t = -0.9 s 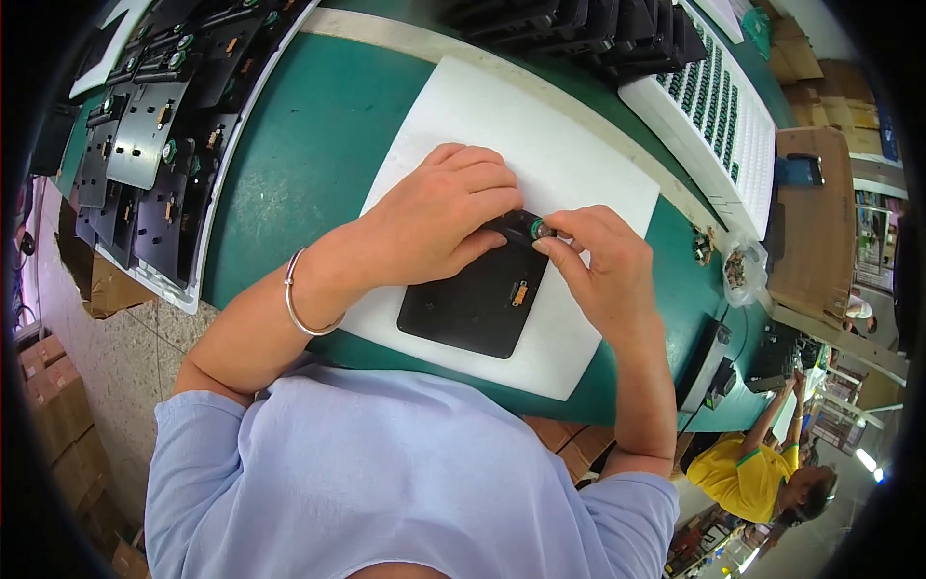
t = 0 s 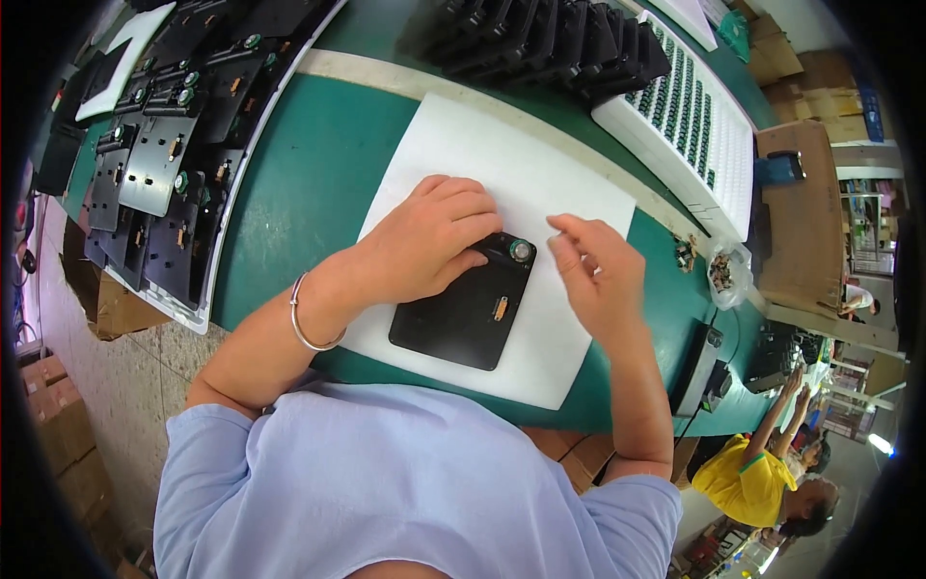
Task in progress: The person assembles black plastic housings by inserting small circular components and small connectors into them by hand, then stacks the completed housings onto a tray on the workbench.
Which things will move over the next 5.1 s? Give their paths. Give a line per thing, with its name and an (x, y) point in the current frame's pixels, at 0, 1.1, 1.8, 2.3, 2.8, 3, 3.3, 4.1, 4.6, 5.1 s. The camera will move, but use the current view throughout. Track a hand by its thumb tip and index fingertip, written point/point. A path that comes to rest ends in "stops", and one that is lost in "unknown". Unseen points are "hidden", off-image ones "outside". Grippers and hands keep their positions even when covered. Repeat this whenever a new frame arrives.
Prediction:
black plastic housing with orange connector: (463, 301) (298, 85) (271, 30) (253, 23) stops
small green circular component: (521, 250) (347, 22) outside outside outside hidden hidden hidden hidden hidden
black plastic housing: hidden hidden hidden hidden hidden hidden hidden (750, 235) (432, 298) (468, 267)
left hand: (471, 262)/(495, 231) (171, 177)/(193, 137) (161, 287)/(176, 261) (206, 278)/(223, 257) (329, 299)/(346, 276) (331, 304)/(350, 278) (239, 287)/(251, 272) (287, 279)/(299, 265) (358, 210)/(372, 174) (388, 276)/(397, 229)
right hand: (546, 246)/(546, 230) (390, 24)/(369, 41) outside (430, 3)/outside (678, 88)/(673, 97) (662, 56)/(660, 64) (757, 171)/(768, 185) (767, 207)/(780, 226) (485, 340)/(428, 309) (555, 262)/(570, 215)

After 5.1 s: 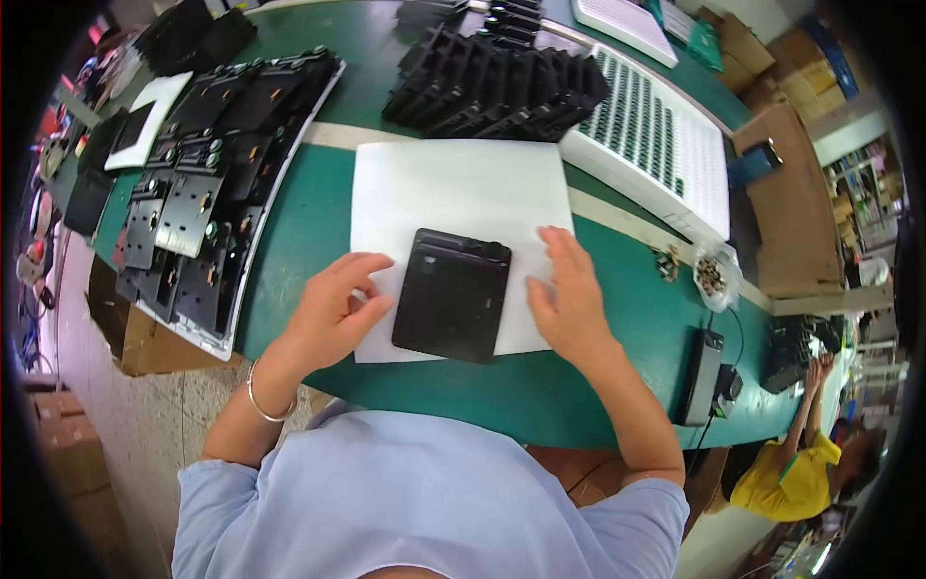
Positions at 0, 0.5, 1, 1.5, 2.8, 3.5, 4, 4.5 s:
black plastic housing: (453, 295) (433, 322) (449, 303) stops
small orange connector: hidden hidden hidden hidden (655, 267) (560, 275) (492, 320) (491, 318)
left hand: (384, 307)/(389, 267) (421, 302)/(439, 258) (448, 269)/(461, 240) (433, 265)/(447, 237) (443, 275)/(451, 248) (451, 279)/(459, 251) stops
right hand: (533, 285)/(538, 239) (514, 344)/(517, 310) (509, 350)/(513, 321) (647, 256)/(660, 247) (645, 271)/(650, 255) (571, 278)/(564, 262) (496, 330)/(492, 314) (492, 331)/(498, 313)

